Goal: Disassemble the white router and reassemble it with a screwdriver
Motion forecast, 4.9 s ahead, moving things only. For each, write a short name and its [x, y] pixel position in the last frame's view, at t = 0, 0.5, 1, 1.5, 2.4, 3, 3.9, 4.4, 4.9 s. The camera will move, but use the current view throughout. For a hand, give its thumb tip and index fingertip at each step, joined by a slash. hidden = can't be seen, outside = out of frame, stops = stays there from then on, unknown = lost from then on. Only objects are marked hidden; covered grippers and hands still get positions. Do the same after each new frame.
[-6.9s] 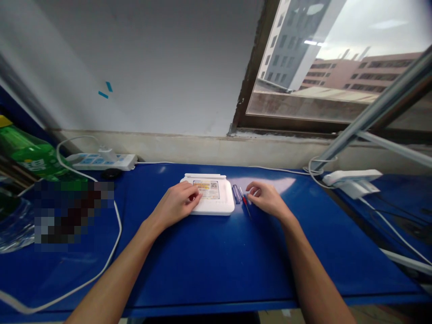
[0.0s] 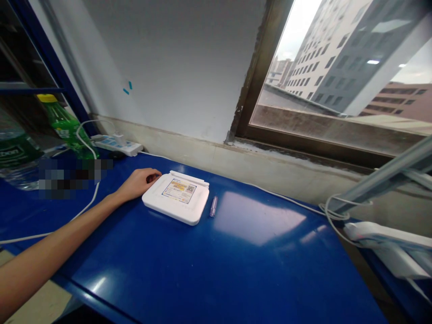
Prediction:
clear purple screwdriver handle: [213, 206] [213, 206] [213, 206] [213, 208] [207, 193] [186, 200] [178, 190] [226, 191] [232, 199]
screwdriver shaft with red collar: hidden hidden [244, 222] [232, 201] [238, 187] [194, 190] [176, 180] [228, 182] [238, 185]
left hand: [163, 179]/[162, 179] [163, 175]/[164, 176] [167, 172]/[172, 172] [204, 195]/[205, 199] [203, 187]/[208, 186] [181, 194]/[189, 190] [166, 185]/[160, 178] [182, 217]/[197, 189] [190, 226]/[221, 193]

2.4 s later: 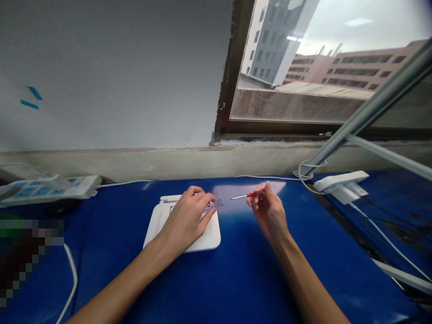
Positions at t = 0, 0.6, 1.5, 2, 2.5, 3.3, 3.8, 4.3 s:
white router: [183, 223] [183, 223] [183, 223] [183, 223] [188, 223] [170, 229] [184, 233] [181, 235]
clear purple screwdriver handle: [213, 206] [196, 224] [185, 222] [232, 197] [237, 200] [235, 204] [231, 203] [227, 202]
screwdriver shaft with red collar: [250, 194] [209, 218] [190, 221] [241, 193] [244, 189] [235, 191] [217, 202] [209, 205]
left hand: [216, 208]/[219, 204] [196, 229]/[203, 219] [179, 233]/[165, 226] [208, 252]/[207, 211] [215, 253]/[232, 203] [138, 273]/[146, 190] [152, 275]/[158, 209] [174, 269]/[174, 218]
right hand: [268, 183]/[256, 193] [222, 208]/[212, 214] [184, 226]/[183, 222] [241, 190]/[235, 192] [242, 188]/[236, 194] [234, 192]/[229, 196] [221, 207]/[220, 201] [216, 211]/[217, 202]

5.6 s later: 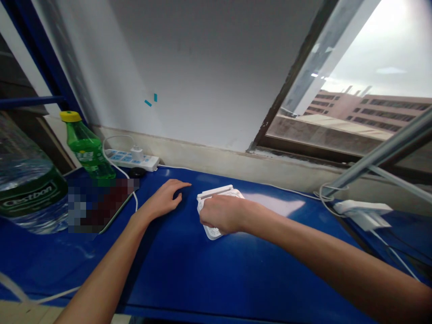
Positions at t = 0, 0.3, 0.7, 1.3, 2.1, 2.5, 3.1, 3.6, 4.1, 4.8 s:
white router: [220, 211] [233, 211] [231, 209] [220, 205] stops
left hand: [181, 193]/[191, 186] [212, 212]/[222, 201] [215, 219]/[221, 201] [205, 205]/[212, 193] stops
right hand: [218, 221]/[214, 227] [262, 224]/[253, 229] [239, 207]/[240, 205] [233, 197]/[235, 203] [240, 206]/[229, 191] [241, 207]/[238, 201] [234, 213]/[233, 199] [237, 212]/[236, 197] [239, 208]/[243, 209] [239, 212]/[238, 210]

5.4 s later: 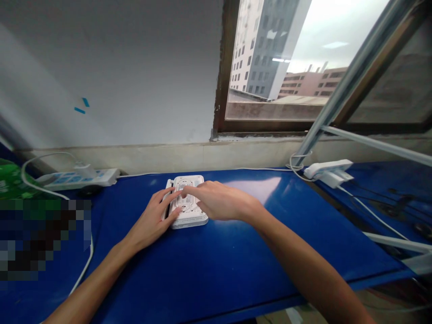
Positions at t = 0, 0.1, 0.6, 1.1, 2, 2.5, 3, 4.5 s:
right hand: [201, 203]/[182, 195] [198, 199]/[190, 191] [198, 204]/[187, 197] [198, 200]/[188, 196] [196, 210]/[189, 206] [193, 208]/[180, 203] [185, 207]/[170, 201] [183, 205]/[179, 201]

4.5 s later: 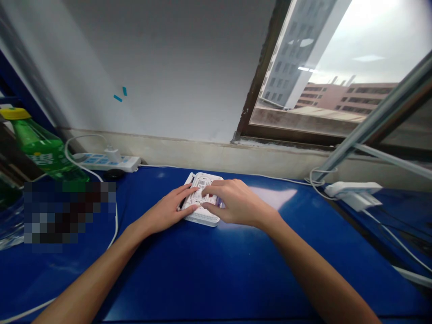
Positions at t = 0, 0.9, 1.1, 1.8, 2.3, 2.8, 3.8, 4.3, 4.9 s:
clear purple screwdriver handle: [219, 201] [218, 203] [219, 202] [222, 201] [215, 194] [224, 188] [265, 173] [263, 174] [246, 178]
screwdriver shaft with red collar: hidden hidden hidden hidden [214, 207] [220, 202] [260, 186] [260, 187] [240, 192]
small dark screw: hidden hidden hidden hidden hidden [215, 212] [232, 207] [239, 204] hidden
left hand: [196, 207]/[198, 188] [196, 207]/[198, 188] [196, 207]/[198, 188] [196, 207]/[198, 188] [196, 207]/[199, 189] [196, 206]/[199, 188] [233, 202]/[235, 206] [231, 201]/[229, 185] [209, 230]/[216, 194]
right hand: [209, 203]/[203, 198] [213, 205]/[194, 194] [208, 200]/[203, 200] [212, 202]/[202, 184] [214, 209]/[210, 184] [221, 205]/[222, 175] [259, 186]/[264, 162] [259, 187]/[263, 162] [238, 196]/[245, 166]

